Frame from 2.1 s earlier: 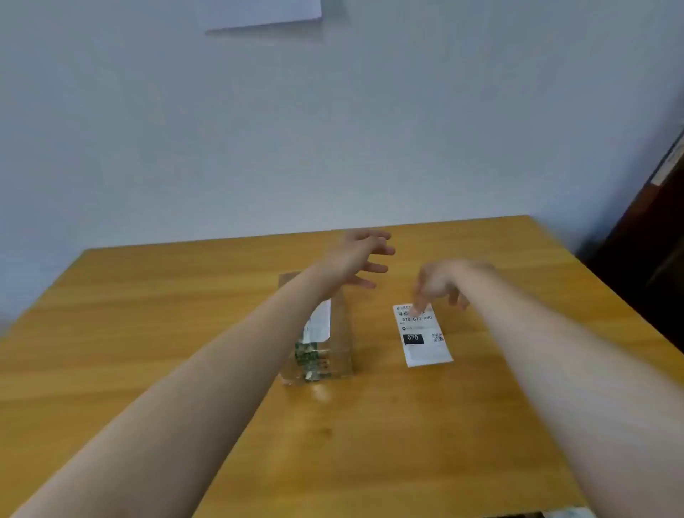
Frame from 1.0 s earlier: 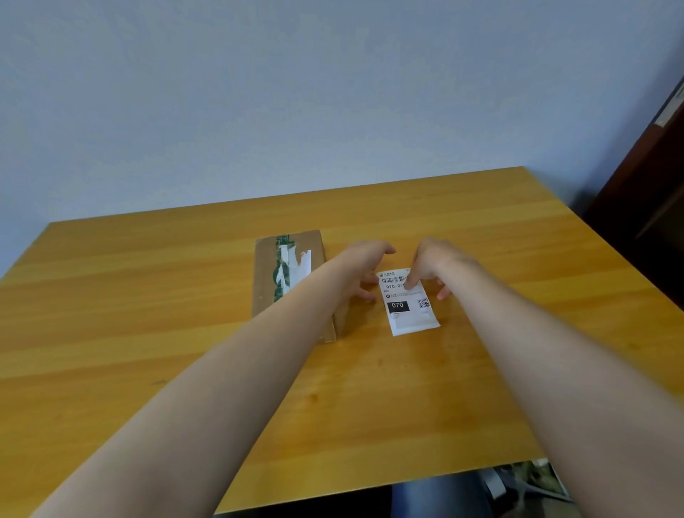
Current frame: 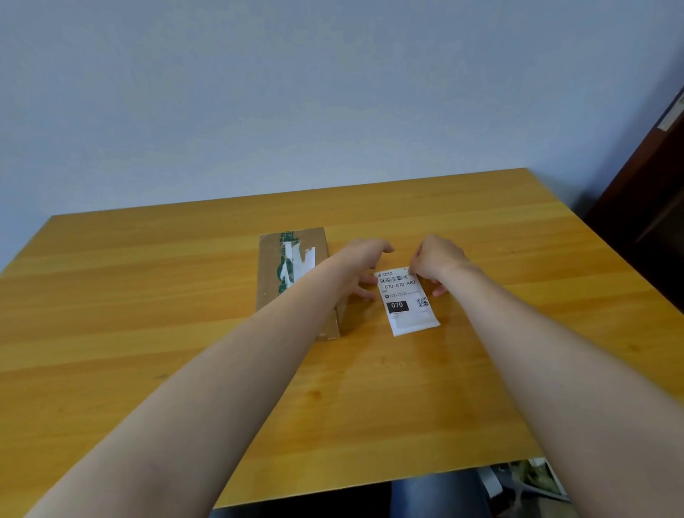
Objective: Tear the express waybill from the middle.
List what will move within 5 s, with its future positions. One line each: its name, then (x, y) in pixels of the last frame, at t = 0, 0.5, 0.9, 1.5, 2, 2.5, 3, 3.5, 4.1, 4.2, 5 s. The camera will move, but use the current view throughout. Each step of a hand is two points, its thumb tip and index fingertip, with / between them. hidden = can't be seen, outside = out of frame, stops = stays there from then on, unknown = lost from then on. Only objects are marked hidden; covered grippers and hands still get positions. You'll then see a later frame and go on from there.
printed white waybill label: (407, 301) (405, 294) (363, 221) (286, 188) (268, 173) (267, 217) (267, 217) (293, 281) (277, 178) (274, 172) (271, 176)
left hand: (392, 251)/(379, 253) (386, 238)/(378, 240) (329, 169)/(337, 164) (257, 119)/(266, 149) (237, 121)/(250, 139) (248, 129)/(261, 141) (283, 221)/(289, 230) (309, 241)/(312, 251) (277, 161)/(294, 173) (268, 152)/(287, 164) (266, 147)/(284, 157)
right hand: (416, 269)/(418, 267) (418, 254)/(412, 256) (370, 184)/(365, 189) (266, 130)/(261, 133) (250, 118)/(245, 121) (284, 123)/(272, 117) (313, 237)/(331, 240) (319, 286)/(341, 288) (286, 160)/(283, 181) (283, 151)/(280, 169) (266, 141)/(279, 165)

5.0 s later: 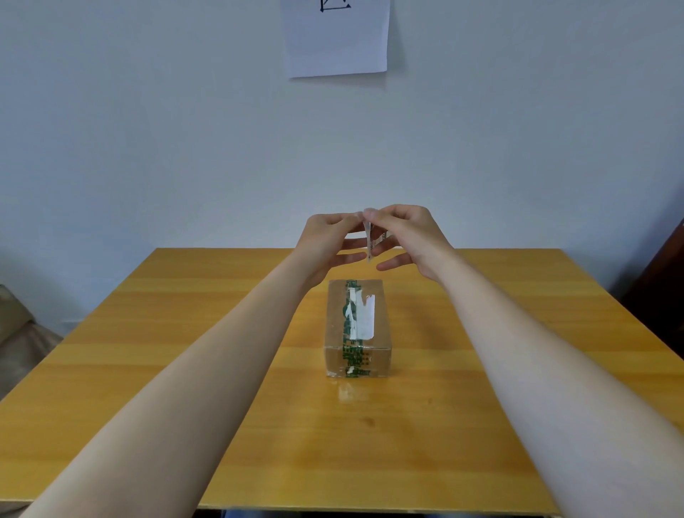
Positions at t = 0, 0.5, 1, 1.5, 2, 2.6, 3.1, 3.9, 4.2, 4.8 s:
printed white waybill label: (370, 235) (369, 239) (370, 216) (377, 202) (382, 196) (385, 198) (392, 197) (400, 201) (404, 198) (412, 206)
blank white backing paper: hidden hidden (357, 217) (352, 201) (353, 196) (347, 205) (344, 203) (346, 211) (344, 208) (342, 213)
left hand: (361, 215)/(370, 222) (359, 214)/(365, 223) (342, 206)/(351, 212) (333, 199)/(341, 207) (333, 197)/(340, 207) (328, 201)/(332, 212) (323, 205)/(328, 214) (320, 211)/(322, 220) (318, 212)/(320, 225) (311, 214)/(316, 226)
right hand: (365, 211)/(367, 228) (369, 218)/(365, 227) (380, 210)/(374, 219) (393, 205)/(385, 210) (402, 199)/(395, 204) (406, 197)/(400, 199) (418, 192)/(409, 195) (428, 191)/(417, 196) (431, 191)/(419, 197) (440, 197)/(424, 197)

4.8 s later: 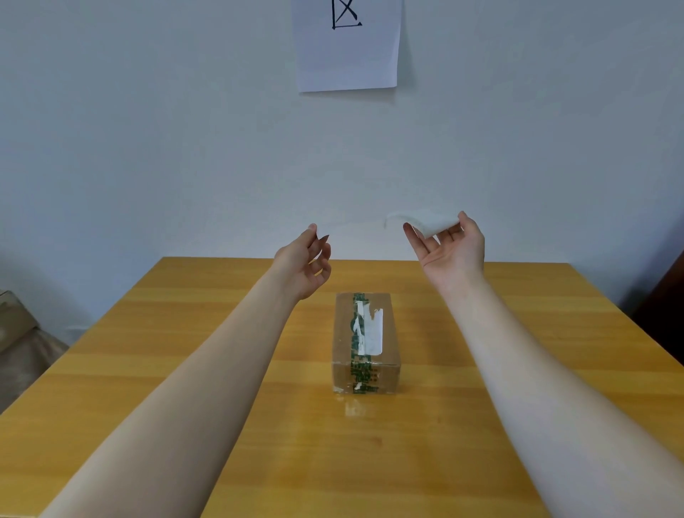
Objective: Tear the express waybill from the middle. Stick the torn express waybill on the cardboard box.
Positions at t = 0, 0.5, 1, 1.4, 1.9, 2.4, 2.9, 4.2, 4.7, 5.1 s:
printed white waybill label: (423, 221) (429, 221) (420, 222) (414, 225) (390, 228) (376, 240) (369, 254) (373, 292) (367, 299) (369, 308)
blank white backing paper: (352, 228) (347, 224) (287, 234) (259, 270) (221, 318) stops
left hand: (320, 227)/(325, 239) (309, 227)/(316, 233) (263, 239)/(272, 241) (273, 232)/(276, 231) (375, 249)/(385, 216) (372, 230)/(377, 232) (358, 219)/(356, 249) (365, 302)/(367, 294) (363, 302)/(355, 310) (362, 325)/(365, 318)
right hand: (450, 212)/(434, 211) (455, 215)/(439, 214) (446, 218)/(430, 218) (438, 220)/(422, 221) (414, 219)/(399, 223) (401, 230)/(392, 217) (378, 238)/(380, 229) (371, 275)/(377, 277) (368, 285)/(372, 286) (371, 283)/(373, 283)

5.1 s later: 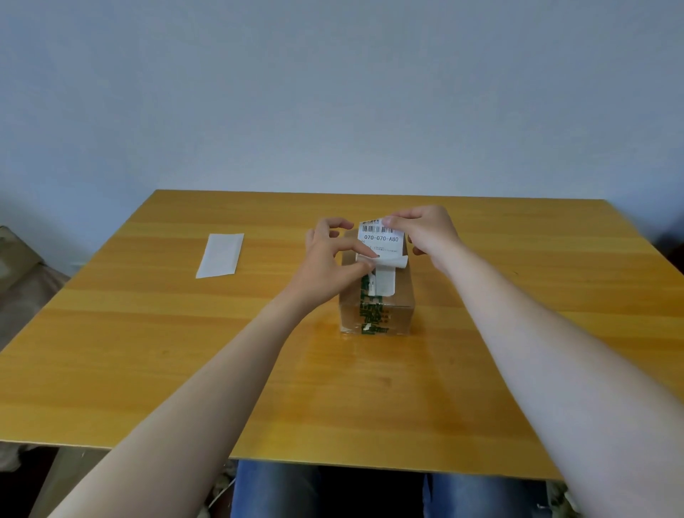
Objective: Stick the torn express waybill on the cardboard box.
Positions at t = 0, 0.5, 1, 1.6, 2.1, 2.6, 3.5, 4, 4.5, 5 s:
printed white waybill label: (382, 246) (378, 256) (378, 258) (376, 258) (377, 259) (376, 260) (377, 259) (375, 258) (377, 260) (380, 264)
left hand: (373, 264)/(377, 257) (370, 285)/(374, 275) (372, 286)/(375, 275) (367, 286)/(368, 276) (368, 286)/(371, 277) (368, 287)/(368, 278) (365, 288)/(365, 285) (355, 258)/(370, 278) (374, 264)/(352, 239) (382, 260)/(345, 227)
right hand: (384, 218)/(386, 217) (377, 226)/(381, 225) (374, 233)/(379, 233) (375, 233)/(379, 234) (376, 234)/(378, 235) (375, 234)/(379, 235) (377, 235)/(378, 235) (375, 234)/(387, 225) (374, 252)/(392, 233) (380, 270)/(391, 238)

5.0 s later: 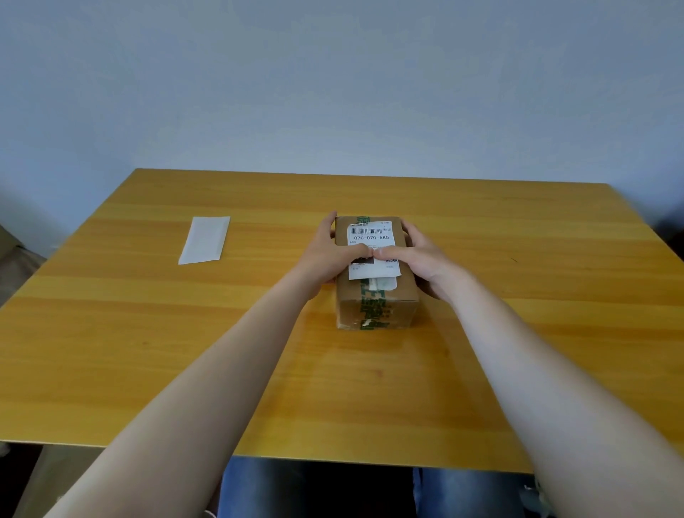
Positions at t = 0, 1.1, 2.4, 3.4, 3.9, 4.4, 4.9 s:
printed white waybill label: (373, 250) (371, 259) (371, 257) (370, 247) (370, 230) (378, 221) (379, 221)
cardboard box with green tape: (375, 272) (373, 281) (376, 279) (376, 267) (374, 242) (384, 232) (385, 232)
left hand: (375, 247)/(336, 211) (365, 230)/(341, 224) (376, 251)/(345, 221) (373, 229)/(347, 219) (368, 197)/(344, 201) (361, 192)/(345, 196) (381, 217)/(361, 192)
right hand: (373, 256)/(385, 223) (370, 236)/(389, 234) (367, 266)/(376, 230) (365, 240)/(380, 221) (364, 208)/(381, 209) (366, 198)/(371, 190) (378, 225)/(377, 185)

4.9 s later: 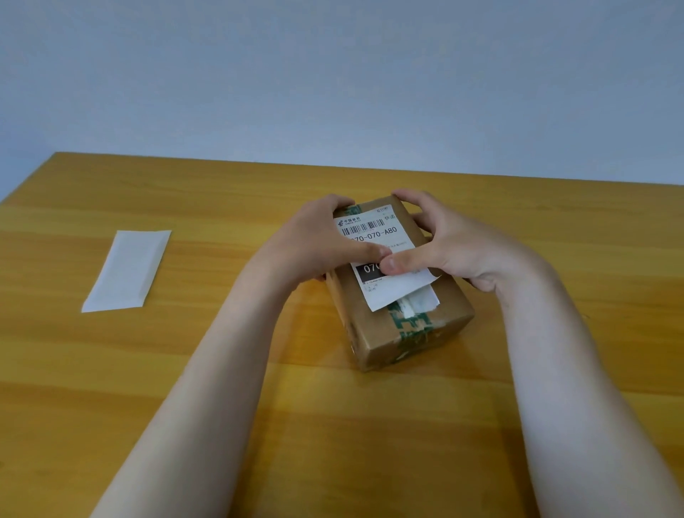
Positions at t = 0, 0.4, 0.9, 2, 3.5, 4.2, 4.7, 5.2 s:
printed white waybill label: (383, 255) (379, 260) (379, 269) (376, 256) (378, 285) (371, 285) (361, 267) (371, 260)
cardboard box with green tape: (392, 282) (389, 286) (387, 296) (388, 282) (386, 312) (379, 311) (370, 293) (380, 285)
left hand: (387, 252)/(357, 203) (380, 250)/(358, 212) (376, 235)/(355, 223) (381, 249)/(356, 202) (385, 235)/(352, 232) (368, 208)/(357, 230) (370, 243)/(352, 211) (375, 243)/(341, 222)
right hand: (381, 274)/(382, 193) (375, 261)/(384, 197) (364, 246)/(386, 212) (374, 269)/(376, 190) (365, 256)/(380, 219) (375, 223)/(391, 224) (353, 253)/(384, 195) (360, 265)/(362, 221)

